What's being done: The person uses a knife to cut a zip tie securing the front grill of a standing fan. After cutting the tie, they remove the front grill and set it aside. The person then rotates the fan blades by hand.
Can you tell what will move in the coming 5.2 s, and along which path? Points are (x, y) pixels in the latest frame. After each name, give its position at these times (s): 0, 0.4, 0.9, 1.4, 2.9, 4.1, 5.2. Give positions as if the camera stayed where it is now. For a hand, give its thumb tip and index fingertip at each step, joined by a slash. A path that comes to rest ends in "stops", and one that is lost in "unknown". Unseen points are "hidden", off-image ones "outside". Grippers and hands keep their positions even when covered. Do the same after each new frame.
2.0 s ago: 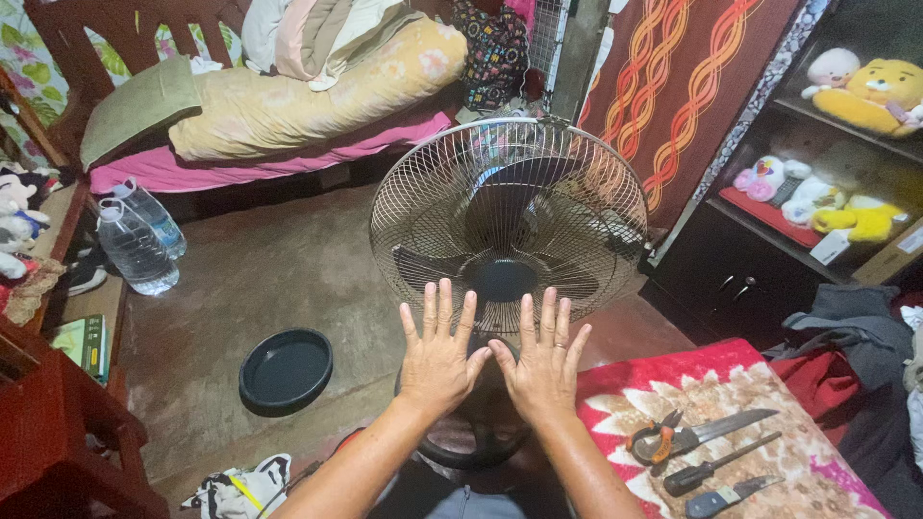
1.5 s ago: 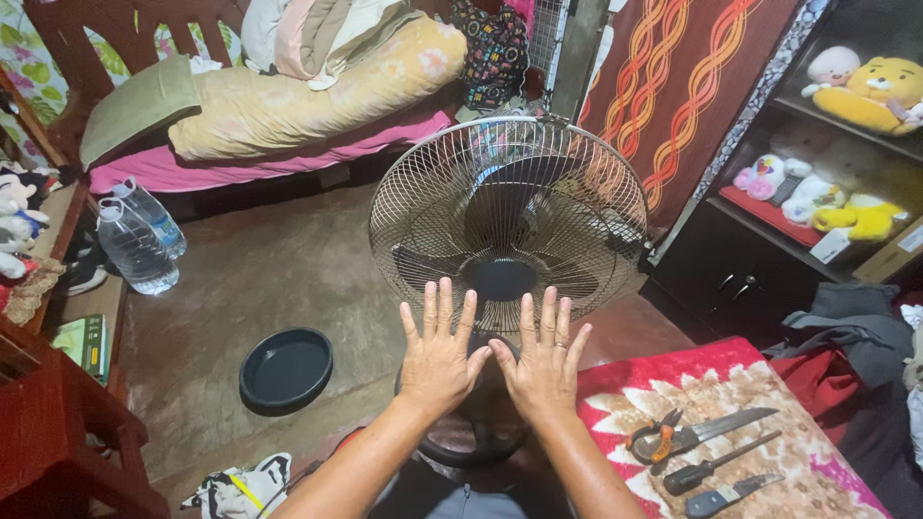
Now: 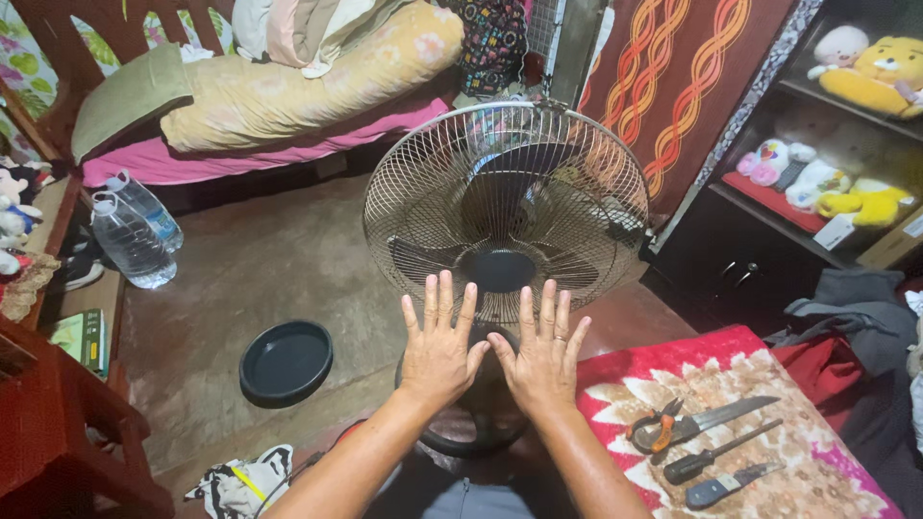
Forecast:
small knife with blue-gray handle: (728, 483) (728, 483) (724, 494) (724, 506) hidden (327, 235) (361, 84)
standing fan with wire grill: (505, 228) (505, 228) (505, 228) (505, 228) (505, 228) (489, 255) (467, 253)
left hand: (487, 345)/(469, 284) (497, 396)/(480, 395) (547, 490)/(541, 485) outside/(549, 517) (452, 371)/(443, 367) (346, 252)/(364, 244) (373, 200)/(382, 180)
right hand: (491, 336)/(529, 287) (562, 404)/(573, 400) (683, 467)/(707, 471) (702, 479)/(723, 477) (599, 369)/(602, 348) (612, 168)/(613, 166) (567, 214)/(554, 197)

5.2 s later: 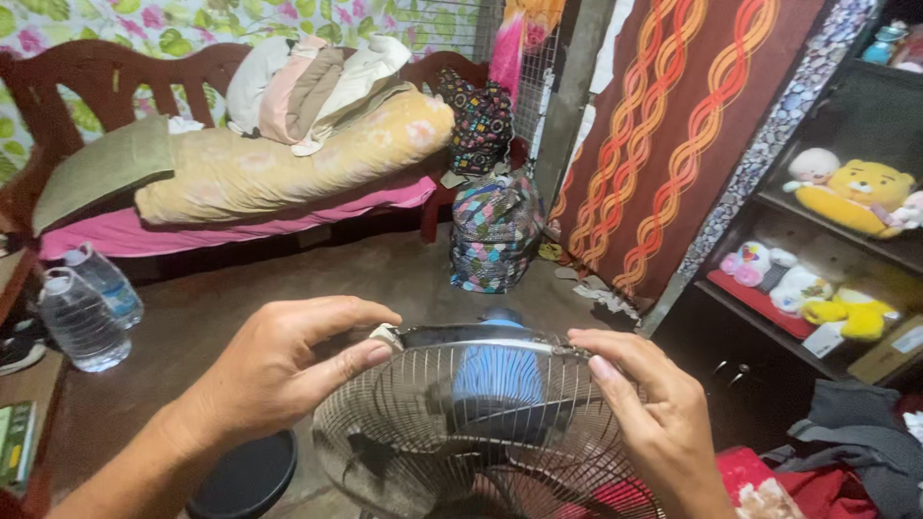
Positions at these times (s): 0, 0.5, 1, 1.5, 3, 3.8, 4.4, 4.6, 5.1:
small knife with blue-gray handle: (411, 337) (435, 344) (449, 344) (448, 344) (462, 348) (467, 344) (494, 327) (499, 320) (496, 315)
left hand: (381, 353)/(391, 325) (409, 361)/(413, 325) (424, 364)/(425, 325) (423, 375)/(431, 318) (414, 372)/(424, 337) (400, 378)/(423, 339) (424, 335)/(433, 308) (442, 314)/(458, 284) (435, 310)/(478, 266)

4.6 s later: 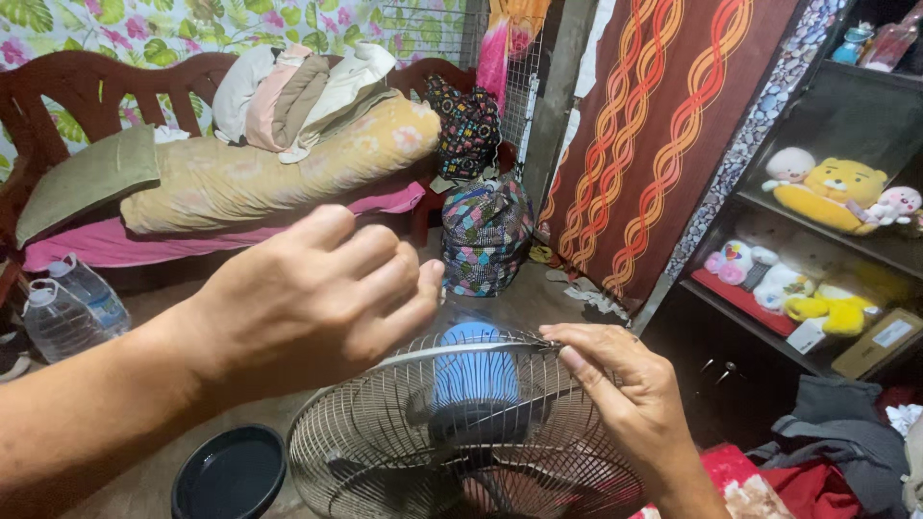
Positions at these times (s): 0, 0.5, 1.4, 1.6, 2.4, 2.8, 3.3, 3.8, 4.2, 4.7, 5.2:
small knife with blue-gray handle: (459, 311) (454, 307) (422, 343) (421, 338) (458, 309) (448, 301) (431, 312) (433, 322) (426, 334) (428, 330) (436, 313)
left hand: (401, 308)/(415, 277) (394, 304)/(435, 258) (413, 351)/(407, 322) (385, 367)/(392, 329) (402, 315)/(418, 285) (375, 305)/(404, 282) (361, 327)/(402, 295) (377, 340)/(408, 304) (397, 352)/(394, 327) (393, 357)/(398, 313) (368, 337)/(382, 318)

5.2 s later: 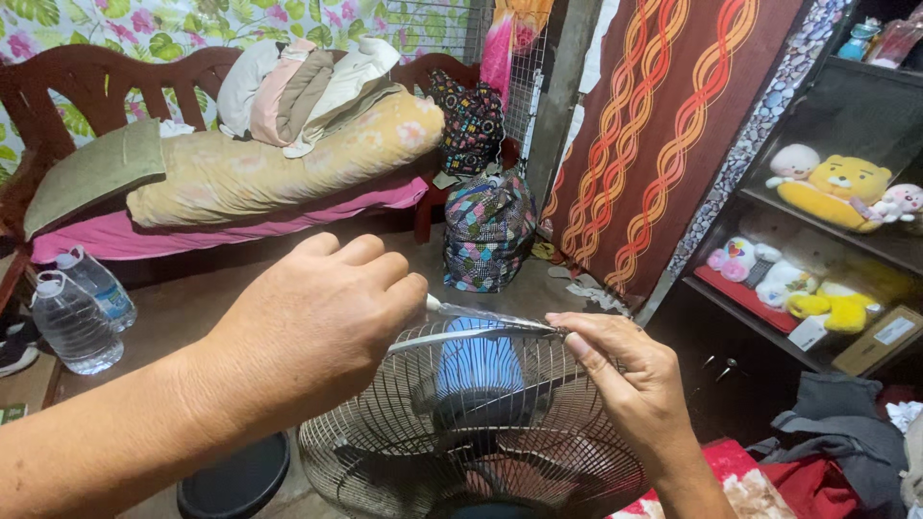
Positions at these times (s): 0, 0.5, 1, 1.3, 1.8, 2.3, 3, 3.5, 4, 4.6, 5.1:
small knife with blue-gray handle: (447, 308) (456, 302) (450, 298) (445, 311) (441, 315) (440, 318) (435, 328) (432, 336) (449, 317) (453, 302) (443, 297)
left hand: (380, 332)/(394, 314) (408, 300)/(411, 287) (399, 311)/(417, 284) (396, 333)/(420, 299) (399, 338)/(413, 304) (398, 343)/(413, 305) (401, 349)/(412, 320) (412, 366)/(403, 321) (382, 343)/(402, 319) (395, 322)/(413, 286) (384, 310)/(404, 282)

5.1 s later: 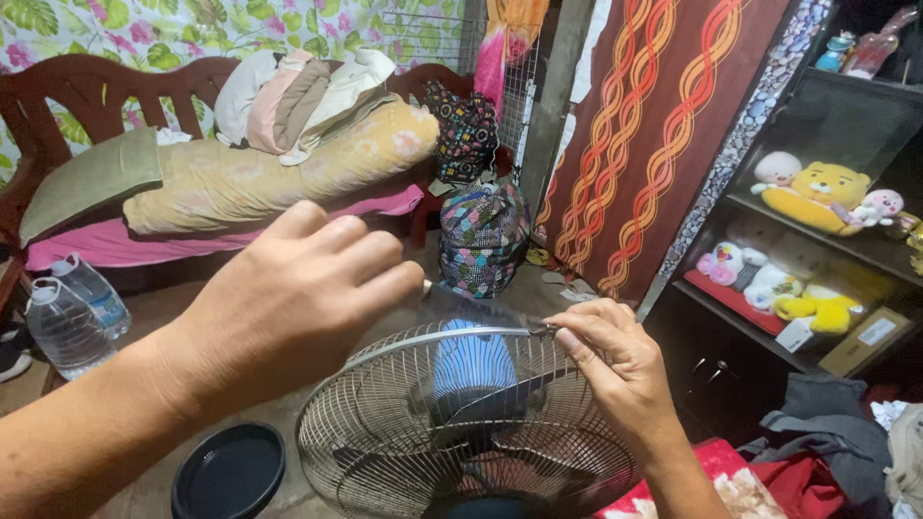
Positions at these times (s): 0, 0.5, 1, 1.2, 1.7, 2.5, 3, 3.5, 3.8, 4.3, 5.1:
small knife with blue-gray handle: (441, 297) (424, 319) (425, 319) (425, 319) (421, 329) (428, 320) (434, 323) (442, 305) (447, 303) (406, 317) (413, 314)
standing fan with wire grill: (470, 420) (460, 422) (461, 423) (461, 422) (461, 420) (464, 419) (464, 419) (466, 417) (465, 416) (460, 417) (453, 413)
left hand: (385, 309)/(404, 283) (369, 344)/(408, 302) (378, 341)/(411, 300) (381, 341)/(412, 299) (401, 348)/(398, 324) (373, 343)/(370, 327) (379, 360)/(390, 320) (388, 314)/(388, 301) (392, 309)/(394, 296) (350, 339)/(385, 296) (356, 339)/(401, 300)
right hand: (563, 340)/(552, 325) (564, 340)/(553, 325) (564, 342)/(552, 325) (563, 342)/(551, 325) (563, 338)/(549, 322) (563, 337)/(551, 321) (563, 336)/(553, 321) (562, 336)/(550, 321) (562, 337)/(551, 321) (576, 340)/(573, 330) (578, 330)/(577, 333)

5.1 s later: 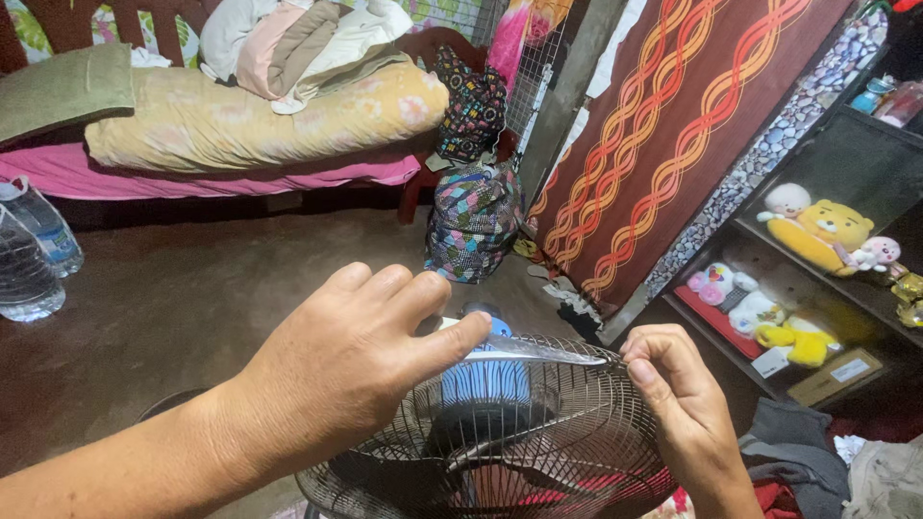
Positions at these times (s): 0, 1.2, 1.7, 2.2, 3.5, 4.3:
left hand: (414, 360)/(478, 324) (412, 384)/(480, 322) (458, 376)/(484, 332) (452, 381)/(464, 345) (419, 359)/(463, 320) (423, 356)/(474, 330)
right hand: (635, 366)/(630, 367) (622, 369)/(617, 358) (621, 368)/(615, 355) stops

